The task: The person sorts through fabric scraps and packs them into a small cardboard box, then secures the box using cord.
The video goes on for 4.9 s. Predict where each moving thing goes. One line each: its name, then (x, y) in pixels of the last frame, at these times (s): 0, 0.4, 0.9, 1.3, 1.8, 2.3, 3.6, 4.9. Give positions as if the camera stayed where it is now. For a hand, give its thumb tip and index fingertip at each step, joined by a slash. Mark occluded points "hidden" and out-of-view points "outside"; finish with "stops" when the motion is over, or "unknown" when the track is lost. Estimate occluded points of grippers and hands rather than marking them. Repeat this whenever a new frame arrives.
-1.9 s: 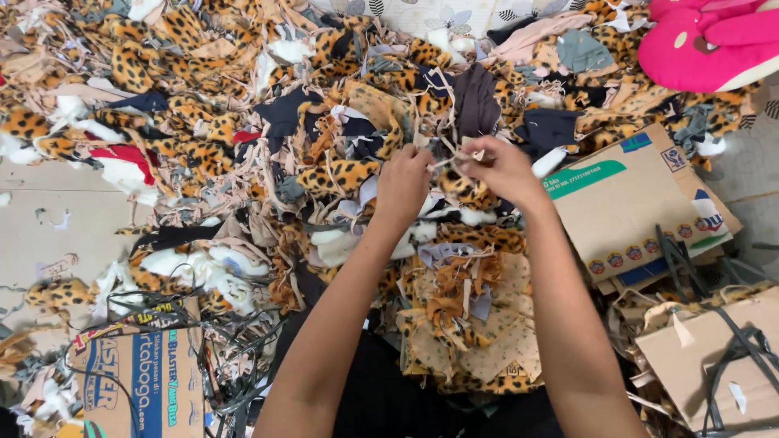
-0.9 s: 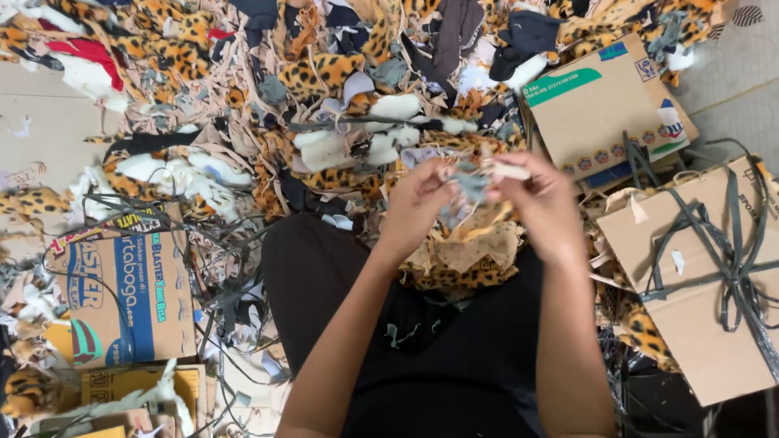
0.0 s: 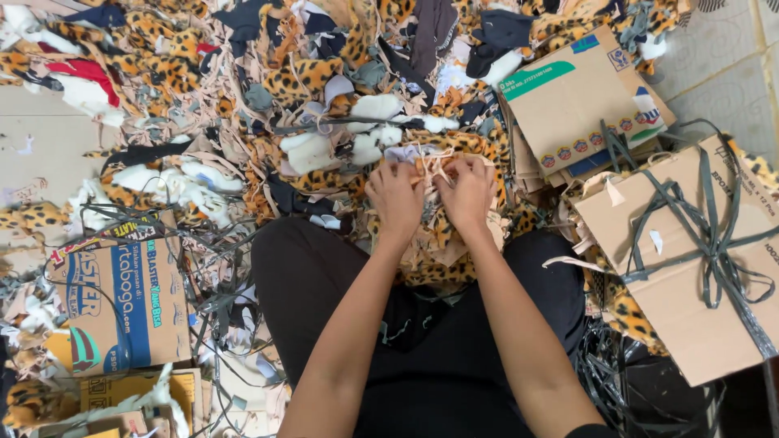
bunch of thin beige and grey fabric strips: (435, 168) (437, 166) (433, 171) (433, 176) (443, 180) (451, 168) (438, 193) (430, 173)
left hand: (421, 180)/(408, 174) (432, 177)/(413, 160) (415, 183)/(405, 159) (422, 204)/(412, 171) (402, 186)/(414, 177) (423, 169)/(424, 164) (422, 247)/(418, 228) (350, 146)/(319, 106)
right hand: (434, 179)/(447, 172) (442, 174)/(451, 167) (460, 178)/(463, 162) (445, 186)/(453, 169) (473, 167)/(473, 157) (478, 172)/(475, 160) (452, 236)/(452, 221) (368, 128)/(355, 114)

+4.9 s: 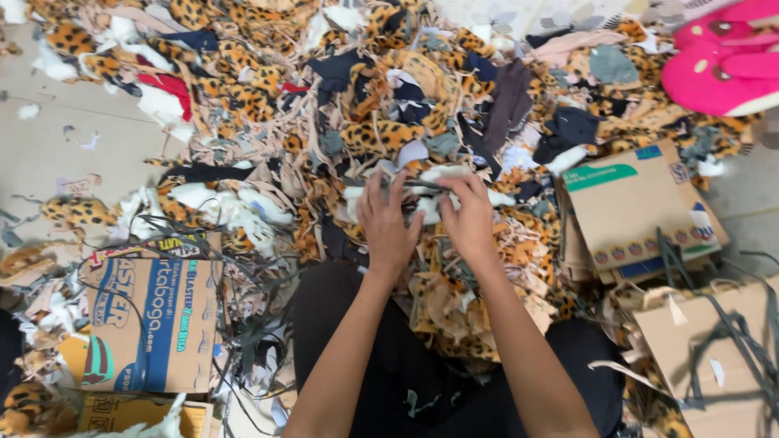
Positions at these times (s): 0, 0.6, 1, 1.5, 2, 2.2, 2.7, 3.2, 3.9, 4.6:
bunch of orange and beige fabric scraps: (369, 97) (382, 103) (416, 145) (444, 91) (470, 54) (434, 104) (563, 240) (510, 297) (486, 300) (468, 284)
long looped beige fabric strip: hidden hidden (338, 139) (374, 124) (379, 93) (375, 110) (471, 210) (472, 304) (445, 294) (321, 212)
left hand: (421, 209)/(404, 170) (403, 184)/(390, 170) (346, 126)/(331, 119) (379, 121)/(375, 127) (371, 91)/(374, 102) (362, 120)/(372, 125) (532, 298)/(482, 209) (465, 294)/(470, 277) (458, 299)/(473, 288) (426, 264)/(405, 240)
right hand: (444, 198)/(436, 183) (380, 128)/(378, 106) (413, 151)/(414, 139) (479, 105)/(475, 76) (507, 49)/(519, 12) (458, 104)/(442, 87) (537, 223)/(586, 201) (557, 292)/(562, 280) (504, 309)/(501, 289) (499, 306)/(505, 293)

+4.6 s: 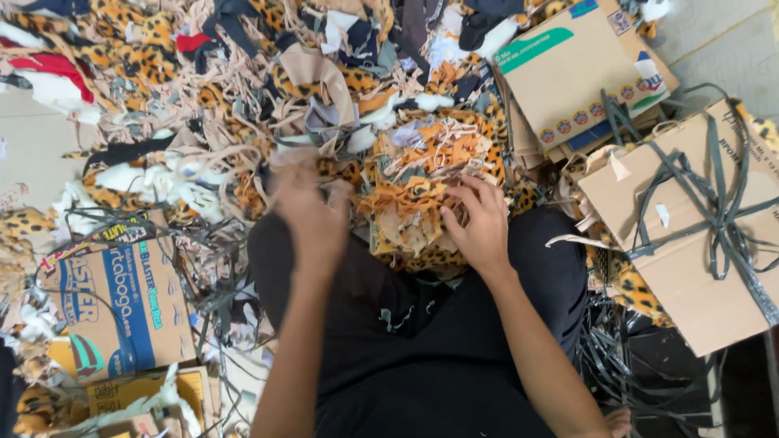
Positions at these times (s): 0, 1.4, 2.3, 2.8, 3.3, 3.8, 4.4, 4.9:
bunch of orange and beige fabric scraps: (411, 195) (431, 189) (436, 174) stops
long looped beige fabric strip: (262, 164) (243, 184) stops
narrow leopard-print fabric piece: (304, 80) (304, 80) (304, 80) (304, 80) (319, 80) (294, 26) (393, 179) (370, 196)
left hand: (349, 179)/(319, 159) (430, 218)/(423, 217) (433, 170)/(433, 140) (432, 169)/(423, 133) (326, 137)/(303, 108) (309, 114)/(308, 105) (367, 146)/(377, 135) (380, 173)/(381, 161)
right hand: (445, 208)/(449, 193) (453, 213)/(454, 187) (435, 166)/(441, 137) (437, 156)/(441, 135) (342, 100)/(347, 84) (333, 40)/(335, 36) (417, 212)/(426, 194) (367, 243)/(391, 197)

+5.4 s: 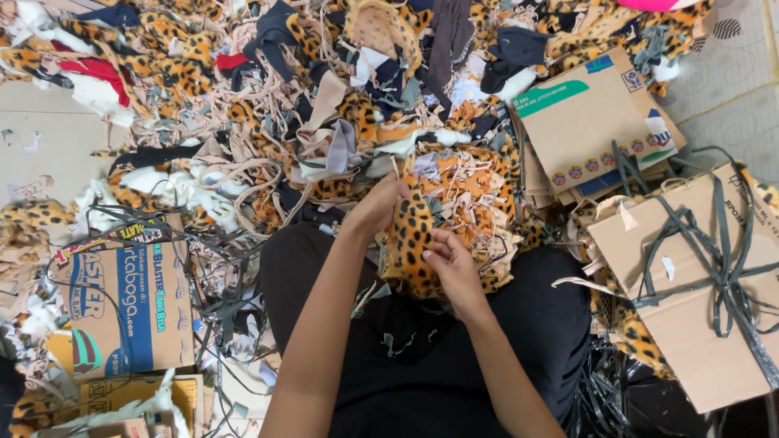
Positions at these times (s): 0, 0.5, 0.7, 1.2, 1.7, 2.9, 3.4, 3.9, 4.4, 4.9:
large rounded leopard-print fabric piece: (381, 30) (381, 30) (381, 30) (381, 30) (381, 30) (463, 202) (469, 200) (469, 200) (467, 201) (442, 200)
left hand: (417, 199)/(408, 173) (415, 175)/(411, 166) (411, 174)/(409, 165) (418, 201)/(420, 173) (411, 191)/(412, 172) (453, 202)/(458, 182) (455, 210)/(438, 181) (438, 211)/(426, 177) (434, 210)/(430, 173) (434, 197)/(423, 171)
right hand: (426, 253)/(426, 235) (423, 250)/(425, 239) (422, 252)/(421, 237) (417, 259)/(418, 242) (428, 192)/(422, 191) (513, 193)/(480, 188) (494, 224)/(508, 193) (498, 211)/(510, 193) (500, 214)/(511, 193) (447, 201)/(452, 175)

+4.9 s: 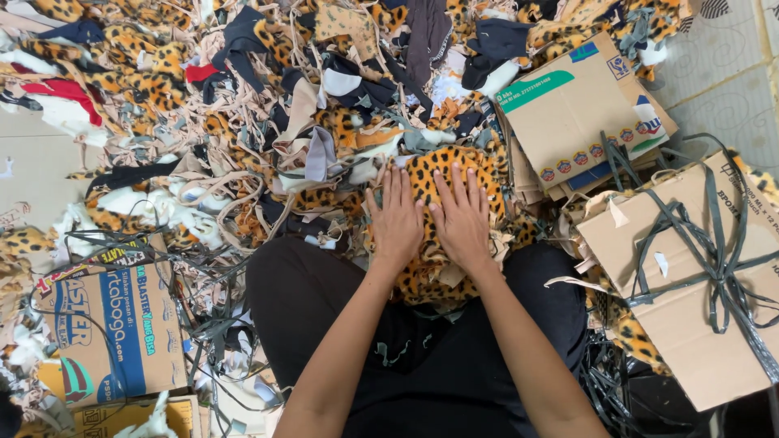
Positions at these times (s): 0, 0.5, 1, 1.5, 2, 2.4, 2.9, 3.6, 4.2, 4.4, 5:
small leopard-print fabric piece: (346, 26) (346, 26) (346, 26) (346, 29) (351, 8) (315, 94) (358, 155) (454, 270) (430, 265) (451, 260) (449, 260)
left hand: (419, 196)/(406, 170) (421, 195)/(414, 165) (396, 182)/(390, 160) (359, 129)/(352, 114) (354, 133)/(353, 122) (300, 99)/(337, 105) (366, 160)/(376, 154) (419, 267)/(421, 258) (392, 240)/(411, 235) (423, 263)/(411, 246) (418, 266)/(409, 249)
right hand: (431, 200)/(436, 172) (425, 203)/(432, 174) (417, 161)/(418, 148) (350, 61)/(368, 43) (364, 22)/(365, 24) (328, 124)/(327, 124) (394, 113)/(379, 155) (490, 275)/(493, 239) (455, 276)/(458, 244) (483, 266)/(493, 246) (487, 259)/(492, 248)

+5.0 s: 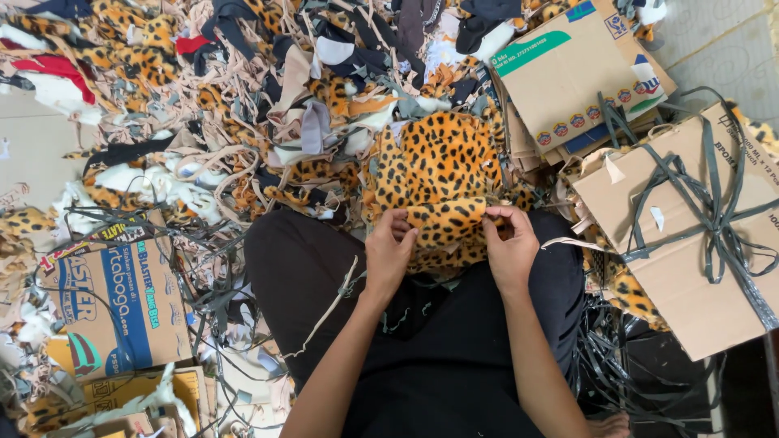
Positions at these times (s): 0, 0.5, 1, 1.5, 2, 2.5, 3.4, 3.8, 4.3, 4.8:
left hand: (415, 230)/(406, 213) (412, 173)/(400, 163) (408, 151)/(395, 143) (402, 152)/(396, 141) (398, 149)/(392, 138) (438, 174)/(428, 144) (419, 226)/(413, 220) (416, 217)/(410, 218) (446, 208)/(437, 181) (462, 200)/(453, 166)
right hand: (483, 221)/(488, 209) (480, 190)/(482, 178) (470, 150)/(481, 135) (466, 137)/(471, 128) (453, 138)/(459, 126) (443, 157)/(453, 131) (471, 220)/(482, 209) (476, 213)/(488, 212) (474, 201)/(479, 188) (484, 179)/(482, 164)

